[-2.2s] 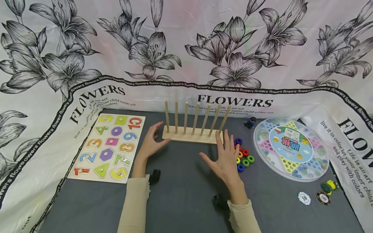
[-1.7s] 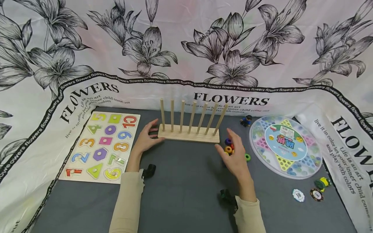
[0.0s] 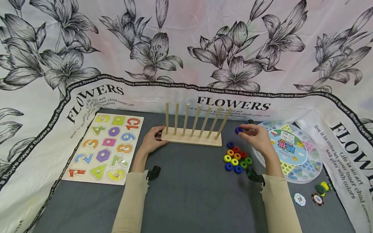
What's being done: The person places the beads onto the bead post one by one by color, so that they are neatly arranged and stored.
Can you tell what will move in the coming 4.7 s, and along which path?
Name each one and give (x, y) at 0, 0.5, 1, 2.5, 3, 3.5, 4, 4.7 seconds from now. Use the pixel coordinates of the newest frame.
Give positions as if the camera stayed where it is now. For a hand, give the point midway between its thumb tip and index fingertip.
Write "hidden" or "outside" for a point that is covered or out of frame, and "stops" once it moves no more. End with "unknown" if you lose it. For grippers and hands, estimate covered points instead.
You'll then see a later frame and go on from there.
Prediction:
purple wooden bead: (238, 131) (232, 113) (196, 103) (165, 105) (166, 119) (167, 131) stops
right hand: (241, 130) (235, 113) (200, 104) (168, 104) (169, 119) (170, 131) (177, 129) (218, 121)

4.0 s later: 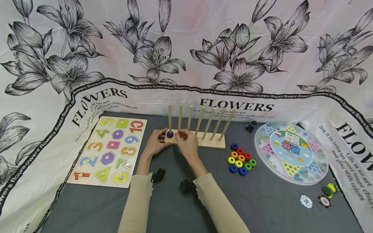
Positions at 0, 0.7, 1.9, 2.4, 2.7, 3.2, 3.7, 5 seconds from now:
purple wooden bead: (234, 147) hidden (234, 147) (234, 142) (231, 136) (217, 128) (193, 116) (169, 104)
right hand: (180, 131) (222, 123) (236, 145) (236, 141) (233, 134) (220, 127) (197, 116) (170, 102)

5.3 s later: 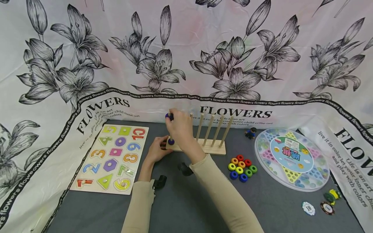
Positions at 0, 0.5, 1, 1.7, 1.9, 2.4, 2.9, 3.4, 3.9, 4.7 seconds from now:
purple wooden bead: (170, 116) (170, 127) (171, 139) stops
red wooden bead: (240, 158) (240, 158) (240, 158) (240, 158) (240, 158) (240, 158) (240, 158) (239, 157) (237, 153) (224, 138)
right hand: (171, 113) (174, 126) (175, 138) (186, 139) (202, 138) (237, 148) (241, 156) (240, 154) (238, 151) (227, 137)

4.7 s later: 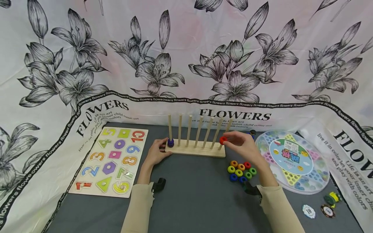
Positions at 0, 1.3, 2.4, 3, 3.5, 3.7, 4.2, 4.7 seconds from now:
red wooden bead: (223, 140) (183, 119) (181, 113) (180, 117) (179, 134) (179, 139) (179, 145) (179, 145)
right hand: (226, 139) (187, 118) (184, 112) (182, 116) (181, 134) (181, 140) (184, 147) (216, 145)

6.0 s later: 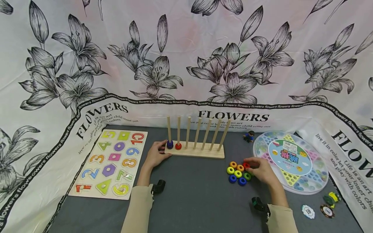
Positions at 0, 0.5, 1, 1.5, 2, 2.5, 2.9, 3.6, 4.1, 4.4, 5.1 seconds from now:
red wooden bead: (247, 165) (246, 158) (230, 148) (210, 139) (187, 129) (182, 116) (180, 115) (178, 120) (179, 133) (178, 139) (178, 144)
right hand: (246, 164) (247, 156) (231, 147) (211, 139) (189, 128) (182, 114) (181, 113) (180, 118) (181, 132) (181, 138) (184, 145)

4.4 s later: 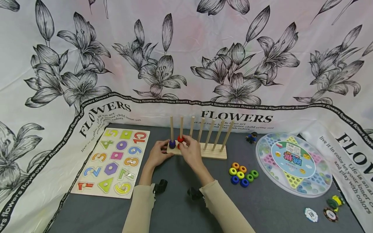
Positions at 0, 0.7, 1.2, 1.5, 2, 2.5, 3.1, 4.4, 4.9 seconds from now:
orange wooden bead: (235, 166) (235, 166) (235, 166) (235, 166) (235, 166) (235, 166) (236, 165) (215, 137) (199, 123)
right hand: (184, 138) (187, 145) (193, 149) (204, 152) (224, 153) (238, 159) (236, 163) (217, 135) (202, 122)

